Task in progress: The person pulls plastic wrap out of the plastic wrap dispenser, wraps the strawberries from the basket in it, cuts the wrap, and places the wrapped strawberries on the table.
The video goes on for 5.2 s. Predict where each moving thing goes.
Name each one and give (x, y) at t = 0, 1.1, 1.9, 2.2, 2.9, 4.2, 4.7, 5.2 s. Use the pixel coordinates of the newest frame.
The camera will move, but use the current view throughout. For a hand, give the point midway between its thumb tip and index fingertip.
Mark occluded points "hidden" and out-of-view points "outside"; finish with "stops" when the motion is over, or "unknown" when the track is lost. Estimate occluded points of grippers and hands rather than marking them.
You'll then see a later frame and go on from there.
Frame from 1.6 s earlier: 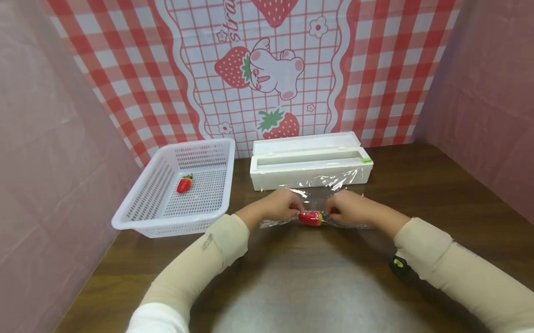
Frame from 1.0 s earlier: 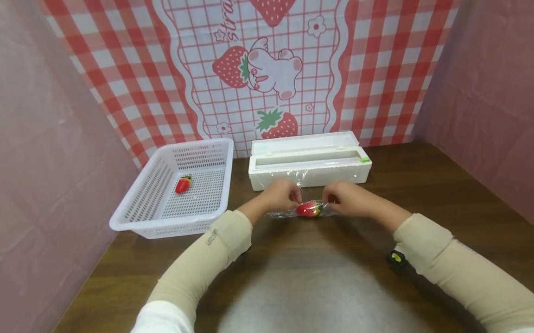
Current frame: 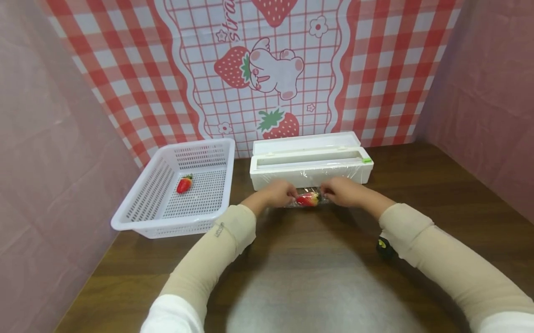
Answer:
sheet of clear plastic wrap: (310, 191) (308, 189) (285, 196) stops
left hand: (299, 200) (306, 192) (321, 176) (331, 173) (349, 164) (369, 165) (364, 163) (361, 162)
right hand: (328, 196) (319, 192) (372, 159) (369, 160) (367, 162) (371, 165) (369, 164) (366, 163)

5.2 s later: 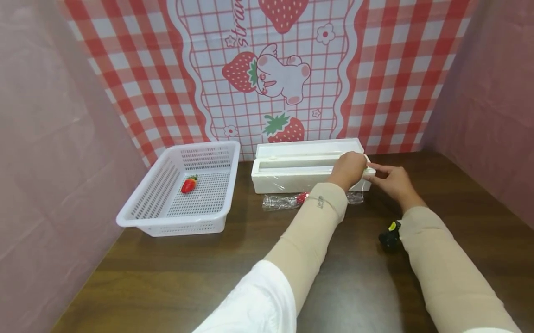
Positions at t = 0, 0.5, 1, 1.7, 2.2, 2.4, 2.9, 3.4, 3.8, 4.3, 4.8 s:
green cutter slider of the dispenser: hidden (360, 167) (353, 167) (350, 168) (347, 168) (346, 168) (340, 169) (333, 169) (326, 169) (321, 169) (317, 169)
left hand: (365, 168) (359, 168) (352, 169) (350, 169) (349, 169) (347, 169) (342, 169) (335, 169) (330, 170) (325, 170) (321, 170)

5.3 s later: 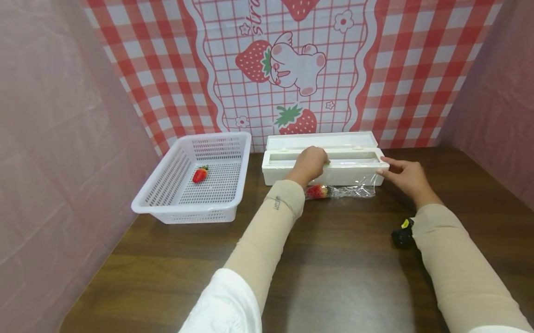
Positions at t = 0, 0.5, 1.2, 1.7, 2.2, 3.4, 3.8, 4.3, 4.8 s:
green cutter slider of the dispenser: (327, 164) (323, 164) (310, 164) (305, 164) (301, 164) (295, 164) (294, 164) (291, 165) (289, 165)
left hand: (330, 164) (327, 164) (315, 164) (311, 164) (306, 165) (299, 165) stops

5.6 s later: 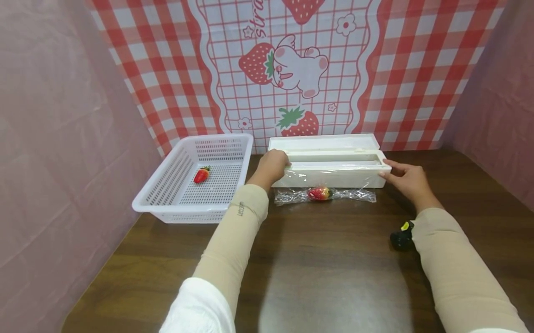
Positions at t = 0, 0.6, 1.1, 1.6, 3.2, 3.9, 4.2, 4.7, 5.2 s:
red strawberry: (320, 193) (320, 193) (320, 193) (320, 193) (326, 195) (325, 205) (326, 205) (324, 213) (321, 211)
sheet of clear plastic wrap: (325, 193) (325, 193) (325, 193) (325, 193) (334, 194) (334, 200) (330, 204) (326, 208) (322, 202)
green cutter slider of the dispenser: (287, 166) (282, 166) (277, 166) (274, 166) stops
left hand: (293, 167) (288, 167) (282, 167) (277, 167) (326, 196) (327, 205) (328, 208) (329, 212) (323, 216)

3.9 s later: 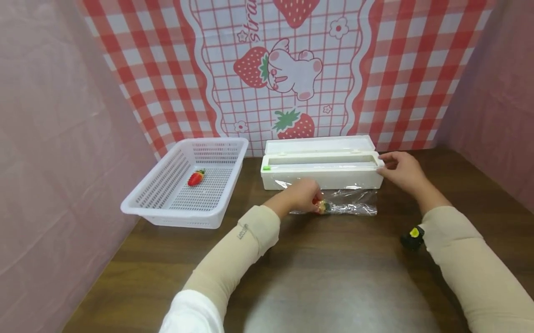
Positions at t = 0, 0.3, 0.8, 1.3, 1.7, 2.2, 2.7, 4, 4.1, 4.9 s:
sheet of clear plastic wrap: (330, 202) (326, 205) (323, 210) (318, 204) (318, 207) (320, 212) (319, 211) (318, 204) (319, 205) (325, 205)
left hand: (324, 207) (324, 210) (325, 213) (319, 217) (318, 213) (319, 214) (318, 206) (312, 203) (311, 201) (322, 203)

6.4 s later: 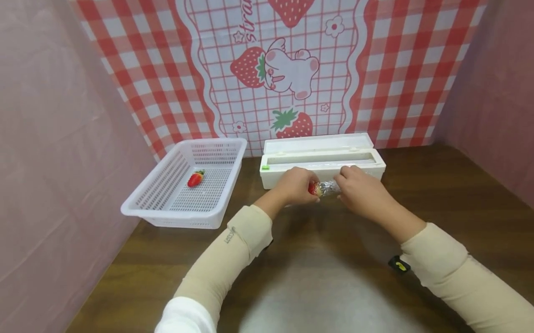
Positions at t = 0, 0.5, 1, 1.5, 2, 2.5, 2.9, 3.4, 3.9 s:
red strawberry: (315, 188) (323, 183) (326, 179) (324, 182) (332, 177) (326, 178) (326, 181) (322, 185) (320, 187)
sheet of clear plastic wrap: (325, 188) (329, 181) (331, 175) (329, 179) (332, 176) (331, 177) (329, 180) (325, 184) (323, 187)
left hand: (323, 192) (330, 184) (334, 178) (332, 181) (316, 175) (319, 171) (326, 177) (329, 179) (325, 181)
right hand: (342, 188) (341, 175) (335, 175) (332, 180) (341, 176) (338, 175) (335, 177) (337, 181) (337, 186)

